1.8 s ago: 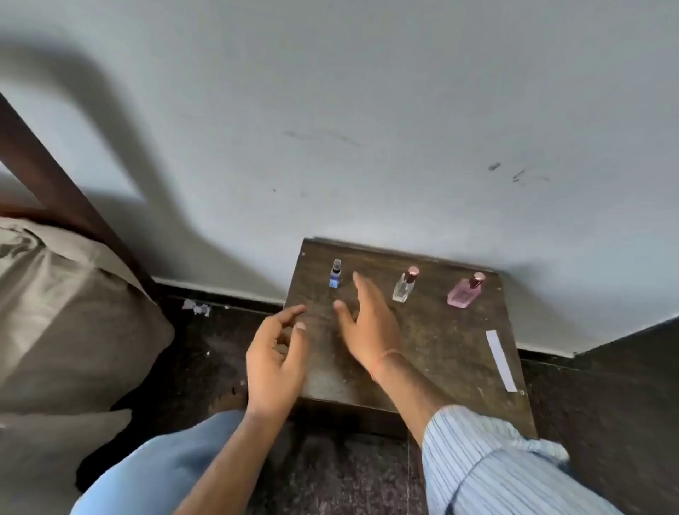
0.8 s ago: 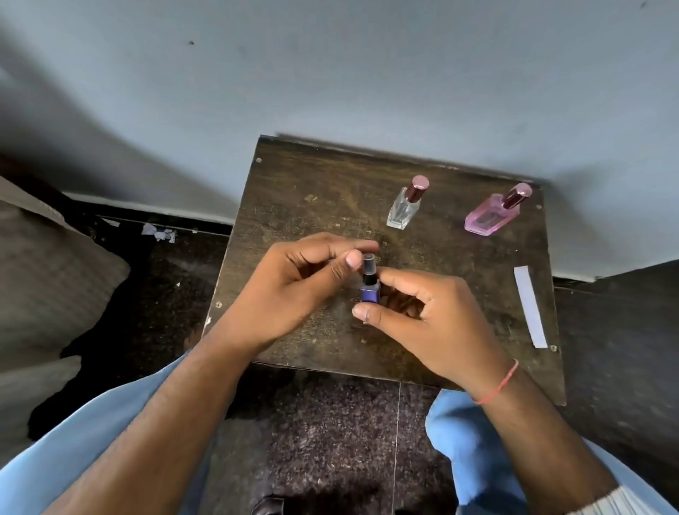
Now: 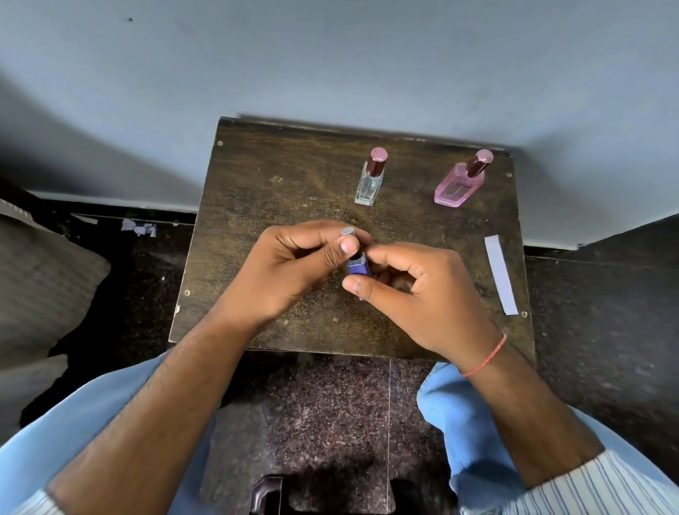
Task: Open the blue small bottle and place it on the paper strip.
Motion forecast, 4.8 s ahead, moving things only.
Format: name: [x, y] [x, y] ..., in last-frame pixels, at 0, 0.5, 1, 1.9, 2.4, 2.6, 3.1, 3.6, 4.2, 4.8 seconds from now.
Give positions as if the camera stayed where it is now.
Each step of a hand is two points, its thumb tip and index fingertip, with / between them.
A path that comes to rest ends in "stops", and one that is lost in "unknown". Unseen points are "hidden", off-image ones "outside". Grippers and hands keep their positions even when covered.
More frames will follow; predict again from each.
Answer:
small clear plastic cap: [348, 233] [339, 230] [327, 219] [310, 284] [307, 284] [307, 284] [307, 284] [307, 284] hidden hidden
stack of white paper strips: [501, 275] [501, 275] [501, 275] [501, 275] [501, 275] [501, 275] [501, 274] [514, 239] [394, 247] [365, 280]
left hand: [343, 248]/[360, 233] [333, 248]/[346, 233] [324, 231]/[329, 218] [311, 293]/[321, 276] [306, 296]/[315, 264] [316, 284]/[321, 251] [333, 252]/[336, 231] [327, 230]/[333, 219] [345, 263]/[354, 235] [350, 258]/[364, 246]
right hand: [353, 283]/[358, 274] [347, 277]/[353, 270] [347, 289]/[349, 268] [356, 279]/[358, 258] [360, 287]/[361, 249] [383, 284]/[384, 249] [487, 276]/[515, 241] [502, 247]/[516, 232] [394, 264]/[404, 240] [368, 280]/[359, 262]

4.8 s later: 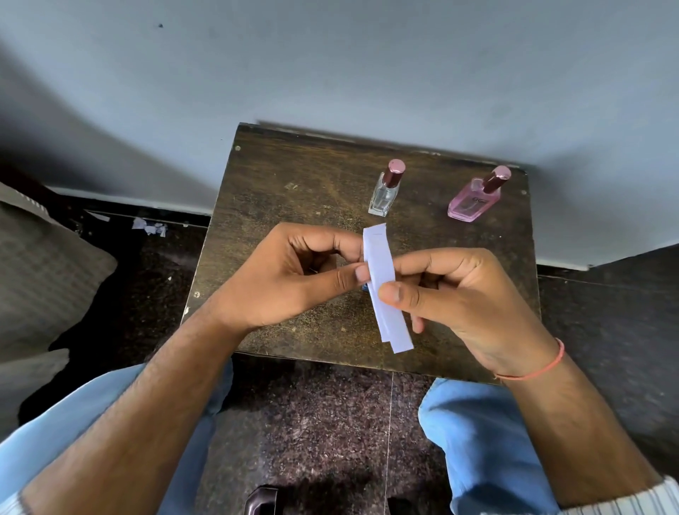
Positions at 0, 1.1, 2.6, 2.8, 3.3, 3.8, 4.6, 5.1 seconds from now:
white paper strip: [387, 287] [354, 308] [358, 291] [363, 292] [381, 295] [378, 292] [377, 292] [359, 286]
stack of white paper strips: [380, 291] [337, 310] [342, 296] [350, 292] [357, 297] [356, 296] [355, 294] [343, 304]
left hand: [364, 268]/[379, 256] [344, 266]/[351, 269] [341, 265]/[358, 273] [342, 284]/[363, 265] [348, 298]/[373, 259] [345, 291]/[373, 255] [341, 294]/[367, 257] [345, 293]/[362, 263]
right hand: [384, 291]/[375, 273] [362, 275]/[360, 286] [369, 272]/[358, 243] [373, 265]/[379, 240] [382, 270]/[387, 235] [379, 266]/[388, 236] [380, 264]/[390, 234] [370, 268]/[382, 244]

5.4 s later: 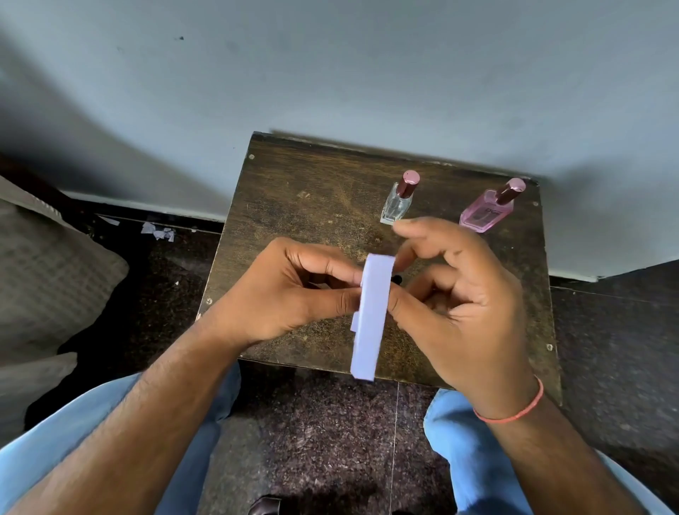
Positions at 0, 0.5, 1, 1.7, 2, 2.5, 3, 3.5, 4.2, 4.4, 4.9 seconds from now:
small blue spray bottle: hidden hidden hidden hidden hidden hidden [388, 289] [388, 289] [388, 289] [388, 289] [405, 266]
white paper strip: [371, 315] [343, 306] [363, 281] [385, 289] [376, 310] [370, 309] [309, 254] [330, 265] [314, 221] [308, 214] [342, 223]
stack of white paper strips: [355, 320] [366, 310] [355, 315] [341, 302] [337, 303] [330, 315] [518, 291] [540, 331] [549, 301] stops
left hand: [357, 298]/[371, 273] [360, 297]/[386, 276] [363, 297]/[371, 294] [361, 292]/[357, 257] [355, 272]/[372, 276] [364, 297]/[372, 293] [314, 219]/[341, 238] [348, 235]/[349, 246] [310, 209]/[312, 217] [318, 224]/[306, 225] [324, 220]/[334, 224]
right hand: [380, 283]/[397, 237] [386, 277]/[381, 259] [402, 264]/[397, 257] [431, 248]/[426, 234] [423, 255]/[410, 246] [392, 268]/[393, 226] [493, 257]/[476, 225] [515, 283]/[519, 265] [440, 278]/[441, 255] [398, 310]/[399, 266] [412, 265]/[404, 259]

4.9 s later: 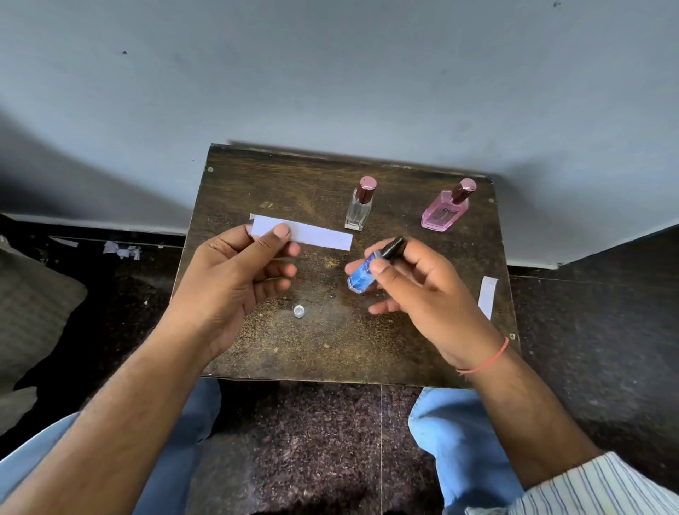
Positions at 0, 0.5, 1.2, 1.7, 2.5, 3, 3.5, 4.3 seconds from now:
small blue spray bottle: [369, 270] [405, 263] [408, 273] [402, 279] hidden hidden hidden hidden
white paper strip: [301, 233] [336, 265] [293, 249] [321, 261] [331, 271] stops
left hand: [283, 231]/[294, 234] [328, 288]/[330, 284] [298, 243]/[306, 254] [324, 265]/[327, 277] [330, 278]/[339, 281] stops
right hand: [375, 268]/[367, 263] [366, 265]/[369, 264] [403, 237]/[375, 260] [405, 233]/[363, 233] [390, 246]/[385, 207] [378, 251]/[374, 216] [383, 250]/[377, 214] [380, 248]/[364, 233]

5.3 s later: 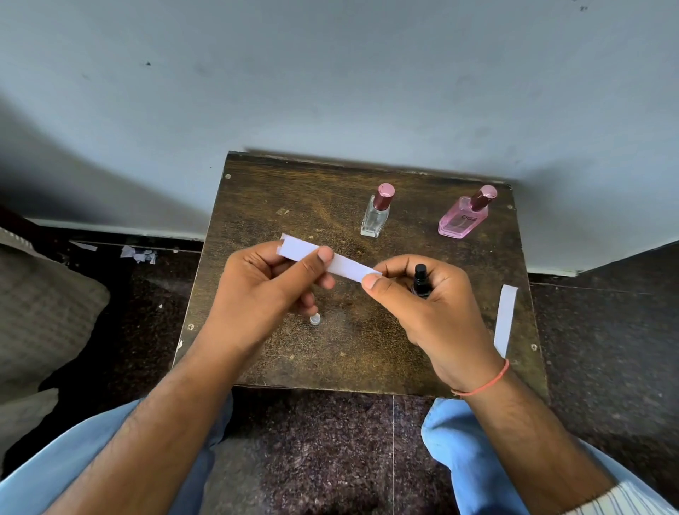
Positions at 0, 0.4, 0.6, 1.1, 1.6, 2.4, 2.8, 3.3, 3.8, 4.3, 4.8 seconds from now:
small blue spray bottle: [421, 285] [380, 313] [358, 326] [345, 321] [391, 294] [397, 291] [388, 291] [381, 296] [361, 278] [287, 221] [277, 217]
small clear plastic cap: [315, 319] [315, 319] [315, 319] [317, 317] [357, 282] [359, 264] [375, 283] [375, 287] [348, 250] [277, 200] [270, 197]
white paper strip: [330, 261] [297, 261] [277, 270] [282, 266] [285, 286] stops
left hand: [325, 259]/[330, 267] [267, 226]/[275, 247] [259, 230]/[262, 242] [277, 232]/[278, 229] [332, 248]/[328, 248] [353, 249]/[354, 257] [372, 273]/[369, 268] [372, 276]/[372, 269] [351, 289]/[350, 264] [284, 224]/[283, 206] [271, 218]/[272, 199]
right hand: [371, 281]/[372, 285] [335, 323]/[338, 304] [319, 332]/[324, 304] [310, 322]/[314, 300] [350, 285]/[359, 275] [349, 292]/[376, 256] [349, 290]/[373, 249] [342, 301]/[367, 237] [328, 296]/[343, 231] [319, 291]/[331, 225] [321, 294]/[323, 239]

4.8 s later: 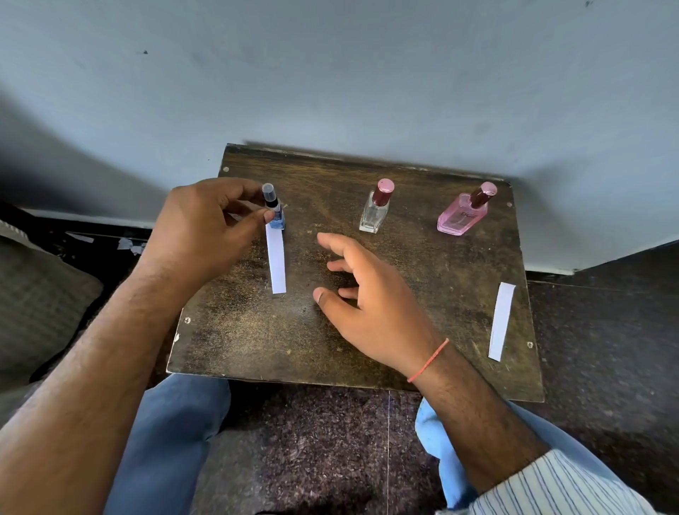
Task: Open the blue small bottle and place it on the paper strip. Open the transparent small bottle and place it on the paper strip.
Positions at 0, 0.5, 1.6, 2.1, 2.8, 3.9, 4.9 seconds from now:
transparent bottle with pink cap: [377, 206] [377, 206] [377, 206] [377, 206] [377, 206] [377, 206] [397, 233]
left hand: [269, 212]/[271, 193] [260, 207]/[260, 189] [271, 216]/[274, 196] [275, 217]/[278, 198] [283, 229]/[282, 199] [368, 226]/[350, 163] [376, 255]/[390, 229]
right hand: [319, 289]/[321, 234] [282, 326]/[275, 284] [271, 335]/[267, 292] [274, 334]/[269, 294] [280, 331]/[271, 295] [392, 269]/[392, 246] [392, 257]/[400, 230]

